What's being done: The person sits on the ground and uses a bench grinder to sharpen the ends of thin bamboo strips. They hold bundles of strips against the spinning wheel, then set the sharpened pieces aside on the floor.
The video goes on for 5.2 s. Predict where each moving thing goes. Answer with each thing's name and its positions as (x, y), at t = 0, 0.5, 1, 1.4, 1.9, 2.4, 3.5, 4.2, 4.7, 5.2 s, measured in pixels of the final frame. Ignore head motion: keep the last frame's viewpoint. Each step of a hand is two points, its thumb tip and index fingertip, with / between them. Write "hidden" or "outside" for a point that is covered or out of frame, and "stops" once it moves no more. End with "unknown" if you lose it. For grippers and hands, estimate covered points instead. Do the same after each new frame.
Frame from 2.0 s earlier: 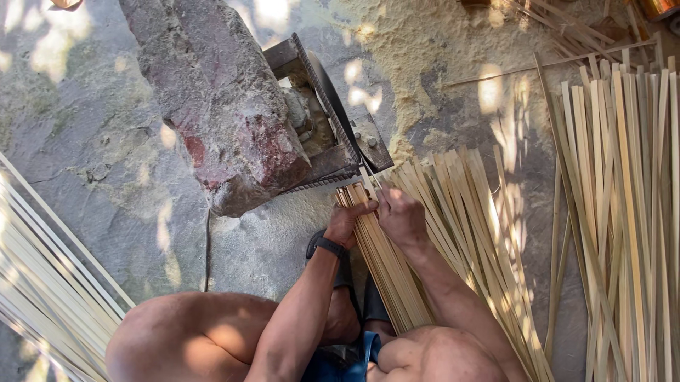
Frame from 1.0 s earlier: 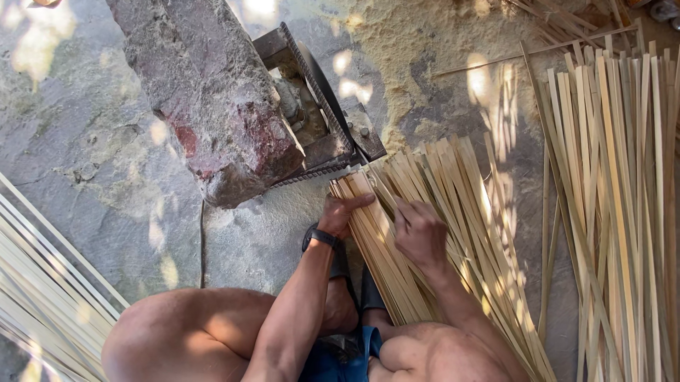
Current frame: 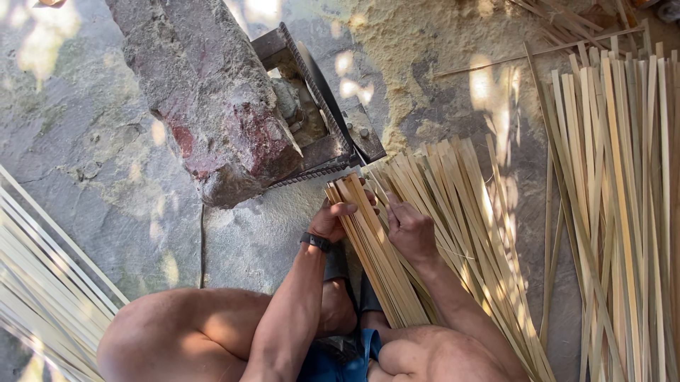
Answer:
left hand: (353, 207)/(361, 184) (362, 203)/(365, 191) (363, 201)/(362, 182) (368, 201)/(368, 189) (367, 204)/(372, 192) (361, 204)/(363, 187) (358, 213)/(363, 186) (365, 207)/(366, 194) (365, 204)/(364, 193) (365, 199)/(364, 192)
right hand: (388, 206)/(388, 193) (394, 212)/(395, 198) (400, 218)/(400, 202) (376, 191)/(375, 173) (396, 237)/(394, 228) (385, 201)/(385, 190) (377, 191)/(377, 174) (393, 237)/(393, 227) (392, 229)/(393, 216) (371, 180)/(371, 175)

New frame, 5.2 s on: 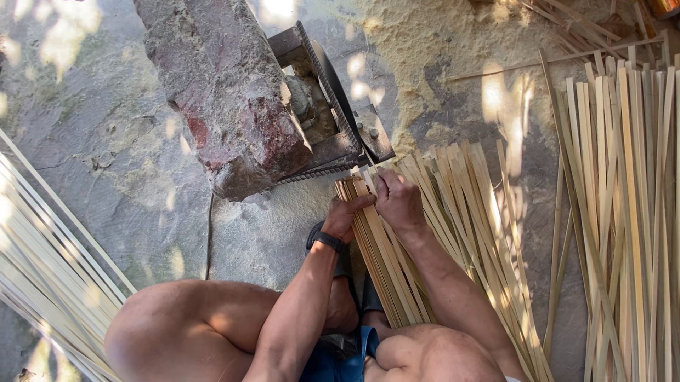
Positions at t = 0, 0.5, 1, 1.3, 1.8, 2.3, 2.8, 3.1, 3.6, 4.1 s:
single thin bamboo strip: (409, 244) (420, 243) (413, 243) (423, 244) (410, 246) (413, 243) (413, 243) (422, 245) stops
right hand: (378, 179)/(378, 174) (403, 215)/(404, 206) (382, 186)/(383, 177) (396, 207)/(399, 196) (392, 220)/(392, 213) (388, 193)/(388, 191) (382, 188)/(383, 180) (396, 216)/(399, 205) (390, 201)/(391, 190) (398, 232)/(403, 218)

